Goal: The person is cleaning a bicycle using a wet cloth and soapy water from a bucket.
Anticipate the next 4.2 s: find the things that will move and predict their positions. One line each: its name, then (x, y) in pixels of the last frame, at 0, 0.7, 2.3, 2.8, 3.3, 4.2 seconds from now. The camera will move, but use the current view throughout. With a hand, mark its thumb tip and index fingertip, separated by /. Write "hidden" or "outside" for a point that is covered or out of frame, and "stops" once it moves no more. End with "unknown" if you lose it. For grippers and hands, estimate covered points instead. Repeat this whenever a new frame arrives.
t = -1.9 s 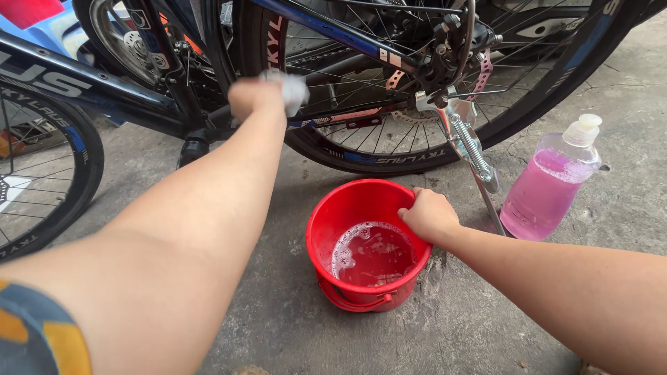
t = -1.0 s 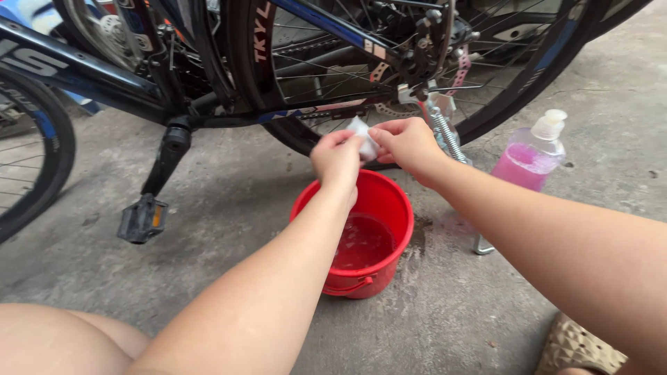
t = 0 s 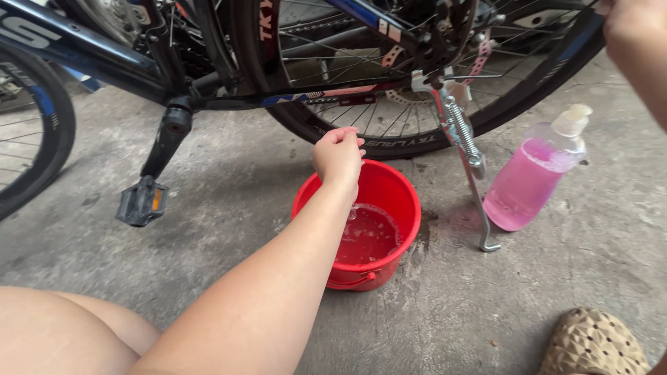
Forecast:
white cleaning cloth: (574, 44) (566, 58) (519, 61) (545, 63) (549, 56) (556, 43)
left hand: (350, 136)/(357, 131) (342, 141)/(349, 137) (345, 150)/(351, 148) (344, 150)/(351, 149) (342, 152)/(349, 151) (343, 155)/(350, 153)
right hand: (616, 2)/(623, 17) (583, 37)/(581, 40) (571, 78)/(541, 79) (606, 95)/(560, 85) (592, 70)/(576, 106) (596, 65)/(569, 82)

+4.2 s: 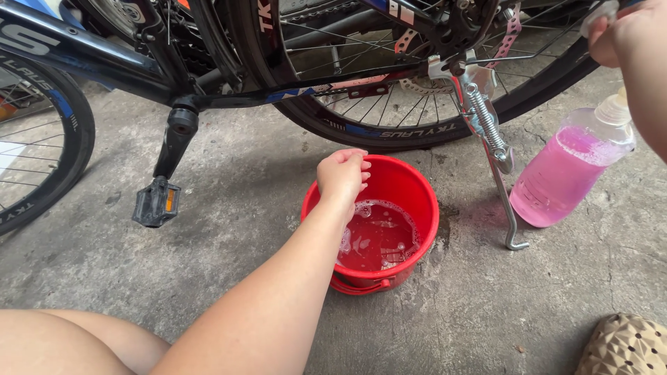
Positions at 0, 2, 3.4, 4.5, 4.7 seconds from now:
white cleaning cloth: (598, 17) (534, 84) (514, 87) (458, 112) (396, 143)
left hand: (357, 157)/(364, 154) (357, 161)/(365, 159) (357, 166)/(364, 164) (397, 153)/(400, 153) (396, 152)/(401, 156)
right hand: (648, 40)/(613, 61) (573, 99)/(560, 100) (557, 94)/(540, 105) (463, 119)/(467, 129) (404, 152)/(412, 148)

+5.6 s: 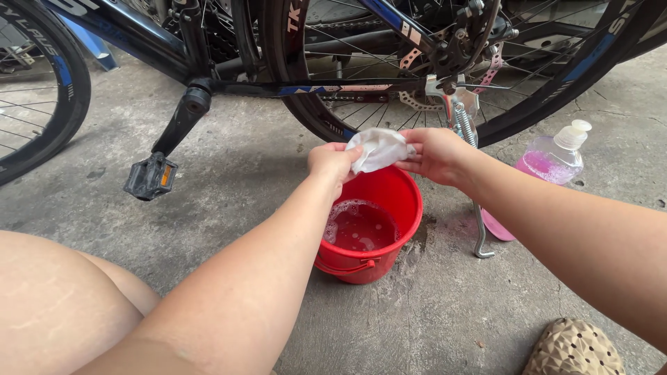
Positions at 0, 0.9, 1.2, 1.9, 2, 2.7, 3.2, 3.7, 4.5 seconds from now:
white cleaning cloth: (378, 149) (368, 208) (375, 197) (397, 168) (397, 171) (393, 151) (390, 135) (380, 98) (386, 83)
left hand: (360, 150)/(357, 148) (366, 202)/(358, 201) (367, 249)/(368, 244) (395, 165)/(389, 157) (387, 161)/(384, 153) (387, 150)/(382, 154) (394, 137)/(380, 148) (368, 91)/(368, 98) (370, 74)/(371, 84)
right hand: (405, 139)/(395, 137) (395, 173)/(399, 165) (398, 188)/(397, 184) (391, 141)/(374, 153) (386, 151)/(374, 159) (393, 139)/(395, 158) (395, 103)/(386, 127) (399, 96)/(393, 104) (411, 66)/(395, 75)

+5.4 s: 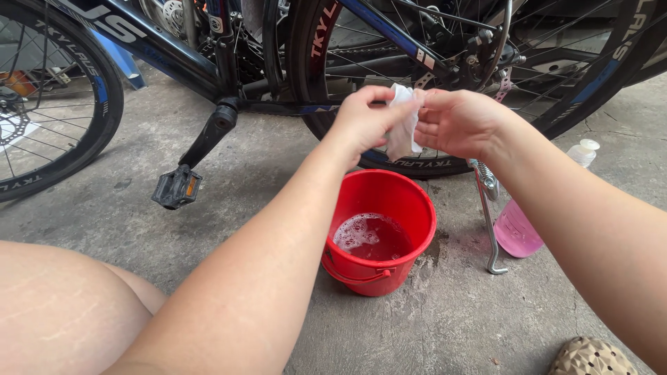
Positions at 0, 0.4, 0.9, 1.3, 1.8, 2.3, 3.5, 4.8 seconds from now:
white cleaning cloth: (402, 122) (405, 116) (382, 98) (363, 99) (403, 129) (406, 124) outside outside
left hand: (407, 100)/(399, 99) (382, 87)/(385, 113) (316, 95)/(343, 87) (321, 79)/(351, 67) (397, 97)/(414, 69) (395, 114)/(384, 119) outside outside
right hand: (420, 96)/(409, 98) (423, 90)/(413, 97) (453, 88)/(426, 87) (414, 120)/(406, 118) (441, 89)/(380, 101) (425, 91)/(399, 98) (388, 129)/(382, 135) (418, 41)/(416, 22)

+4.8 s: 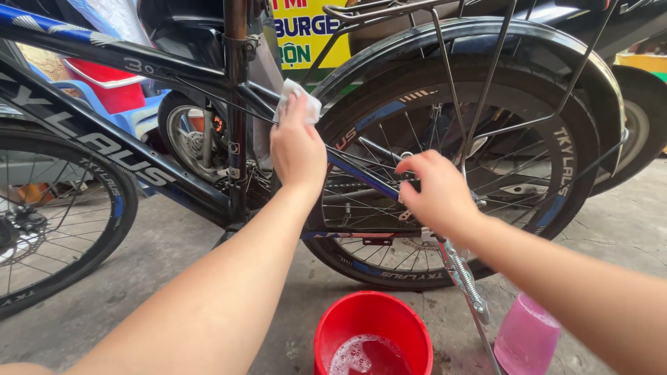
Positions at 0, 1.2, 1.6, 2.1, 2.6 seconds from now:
white cleaning cloth: (299, 102) (405, 53) (311, 91) (455, 50) (330, 78)
left hand: (301, 120)/(297, 91) (396, 76)/(399, 36) (329, 100)/(318, 78) (429, 68)/(445, 50) (349, 107)/(331, 63)
right hand: (404, 187)/(402, 173) (431, 166)/(431, 152) (431, 168)/(429, 153) (435, 169)/(433, 155) (449, 160)/(437, 153)

